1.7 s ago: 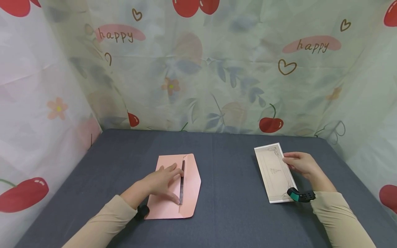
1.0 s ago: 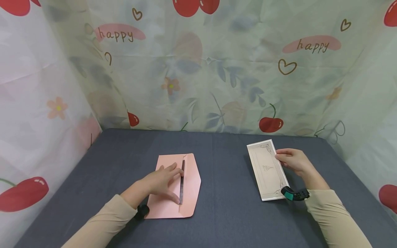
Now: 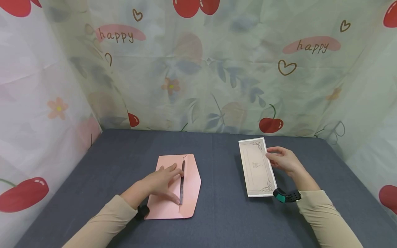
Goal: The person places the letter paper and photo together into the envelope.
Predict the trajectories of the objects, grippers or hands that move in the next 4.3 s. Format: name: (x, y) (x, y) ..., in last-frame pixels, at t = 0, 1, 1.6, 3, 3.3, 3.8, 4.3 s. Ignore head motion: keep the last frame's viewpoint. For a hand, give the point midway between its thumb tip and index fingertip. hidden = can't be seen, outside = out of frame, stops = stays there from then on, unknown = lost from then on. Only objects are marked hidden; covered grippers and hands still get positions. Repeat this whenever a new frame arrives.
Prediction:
folded cream letter paper with ornate border: (257, 167) (247, 168) (240, 168) (226, 171) (224, 172) (220, 173) (215, 174)
right hand: (263, 151) (254, 152) (248, 153) (234, 156) (232, 157) (227, 158) (223, 159)

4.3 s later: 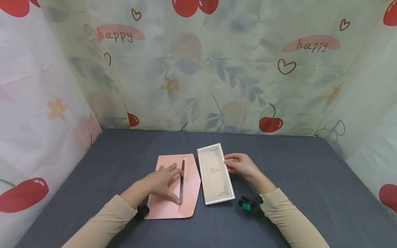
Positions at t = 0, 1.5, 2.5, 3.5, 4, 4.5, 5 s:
folded cream letter paper with ornate border: (215, 174) (204, 177) (198, 179) (196, 181) (194, 181) stops
right hand: (223, 158) (212, 162) (209, 165) (207, 166) (205, 167) (203, 168) (201, 169)

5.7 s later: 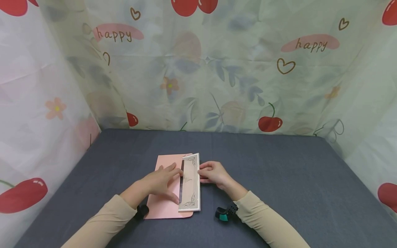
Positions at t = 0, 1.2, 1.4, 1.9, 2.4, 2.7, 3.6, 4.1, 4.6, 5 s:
right hand: (198, 169) (196, 168) (196, 168) (194, 168) (194, 168) (192, 168) (192, 167) stops

